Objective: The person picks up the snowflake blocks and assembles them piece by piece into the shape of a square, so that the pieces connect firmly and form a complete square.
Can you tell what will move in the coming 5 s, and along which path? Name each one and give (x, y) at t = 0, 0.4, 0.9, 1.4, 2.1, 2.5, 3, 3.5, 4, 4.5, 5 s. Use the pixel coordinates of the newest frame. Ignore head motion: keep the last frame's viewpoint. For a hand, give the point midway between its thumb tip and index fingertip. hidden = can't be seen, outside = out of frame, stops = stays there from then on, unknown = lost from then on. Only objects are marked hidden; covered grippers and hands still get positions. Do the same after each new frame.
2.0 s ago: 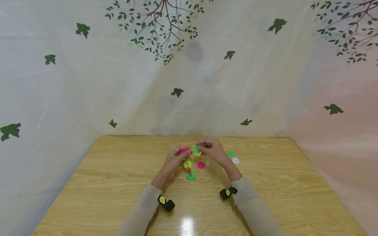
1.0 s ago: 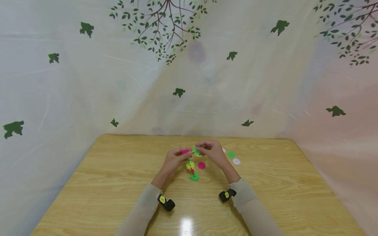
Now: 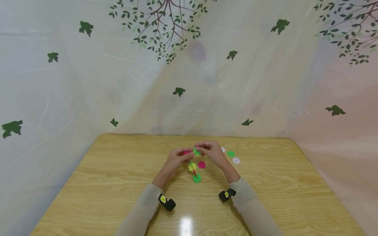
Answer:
pink snowflake block: (202, 165) (202, 165) (202, 165) (202, 165) (201, 165) (201, 164) (199, 152) (199, 145) stops
right hand: (196, 148) (196, 149) (194, 150) (199, 156) (202, 165) (202, 164) (199, 152) (199, 144) stops

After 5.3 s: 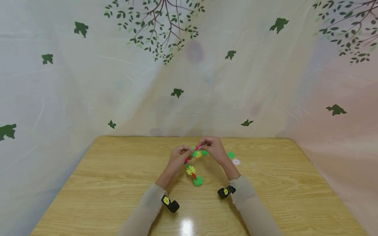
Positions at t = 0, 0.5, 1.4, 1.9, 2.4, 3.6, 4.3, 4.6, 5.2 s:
pink snowflake block: (198, 147) (197, 146) (193, 144) (192, 145) (190, 149) stops
green snowflake block: (204, 153) (204, 153) (204, 153) (204, 153) (204, 153) (201, 150) (197, 142) (196, 141) (193, 143)
right hand: (198, 147) (197, 145) (193, 144) (192, 146) (199, 146) (203, 150) (197, 140) (196, 139) (194, 141)

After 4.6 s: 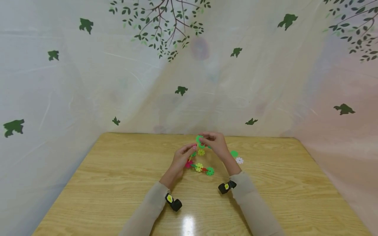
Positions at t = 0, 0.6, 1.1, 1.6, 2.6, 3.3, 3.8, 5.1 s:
pink snowflake block: (195, 147) (196, 148) (195, 148) hidden hidden hidden hidden (190, 155)
green snowflake block: (200, 139) (197, 141) (196, 141) (197, 142) (196, 143) (197, 144) (196, 146) (190, 148)
right hand: (200, 137) (197, 139) (197, 140) (198, 140) (198, 141) (198, 142) (197, 143) (200, 152)

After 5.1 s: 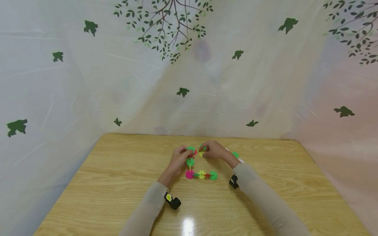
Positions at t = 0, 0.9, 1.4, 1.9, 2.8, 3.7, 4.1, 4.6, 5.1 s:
right hand: (202, 153) (200, 149) (199, 150) (199, 151) (198, 152) (198, 151) (213, 145) (240, 159) (241, 162)

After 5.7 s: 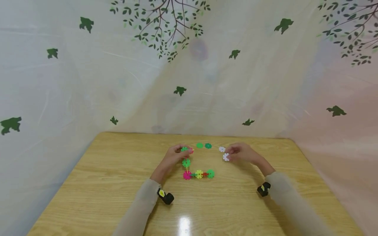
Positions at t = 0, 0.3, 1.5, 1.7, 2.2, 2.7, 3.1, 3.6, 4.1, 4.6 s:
white snowflake block: (226, 157) (211, 150) (196, 148) (196, 148) (196, 149) (194, 150) stops
right hand: (227, 156) (212, 149) (198, 146) (198, 146) (198, 147) (196, 147) (197, 145) (218, 142) (231, 152) (232, 153)

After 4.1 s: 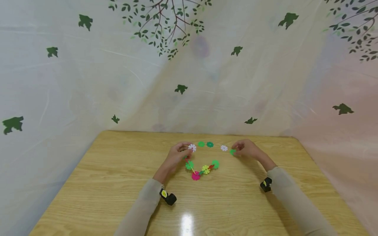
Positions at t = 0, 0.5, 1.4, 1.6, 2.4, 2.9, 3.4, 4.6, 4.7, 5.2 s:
multicolored snowflake block chain: (203, 170) (202, 170) (200, 172) (200, 172) (200, 173) (199, 174) (198, 177) (196, 178) stops
green snowflake block: (190, 165) (189, 166) (187, 167) (186, 167) (186, 168) (186, 167) (185, 169) (184, 170) (184, 170) (181, 169)
pink snowflake block: (187, 160) (186, 160) (184, 161) (184, 161) (185, 162) (184, 162) (183, 163) (182, 164) (183, 164) (179, 163)
green snowflake block: (233, 151) (233, 152) (202, 144) (199, 145) (197, 147) (196, 147) (198, 149) (198, 152) (198, 151) (194, 150)
right hand: (233, 151) (234, 152) (205, 144) (200, 144) (199, 147) (198, 147) (199, 150) (199, 152) (198, 153) (195, 148)

